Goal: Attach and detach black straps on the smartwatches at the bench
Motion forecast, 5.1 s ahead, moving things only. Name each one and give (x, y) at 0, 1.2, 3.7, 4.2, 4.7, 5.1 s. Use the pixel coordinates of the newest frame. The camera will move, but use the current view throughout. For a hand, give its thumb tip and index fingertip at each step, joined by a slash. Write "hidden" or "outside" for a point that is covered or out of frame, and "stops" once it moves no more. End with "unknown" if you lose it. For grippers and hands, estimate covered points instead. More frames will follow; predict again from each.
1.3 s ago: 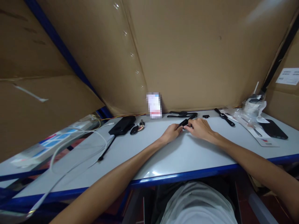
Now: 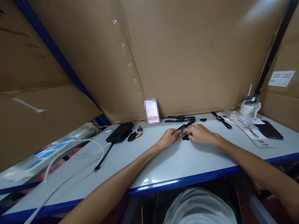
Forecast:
black watch strap: (185, 126) (177, 127) (190, 120) stops
black watch strap: (181, 118) (181, 118) (181, 118) (185, 118) (180, 105) (166, 127)
left hand: (182, 131)/(179, 138) (168, 129)/(171, 127) (177, 118)/(182, 115) (181, 118)/(182, 119) (178, 105)/(179, 106) (163, 126)/(162, 124)
right hand: (191, 134)/(184, 135) (196, 131)/(189, 131) (210, 117)/(206, 118) (209, 117)/(205, 119) stops

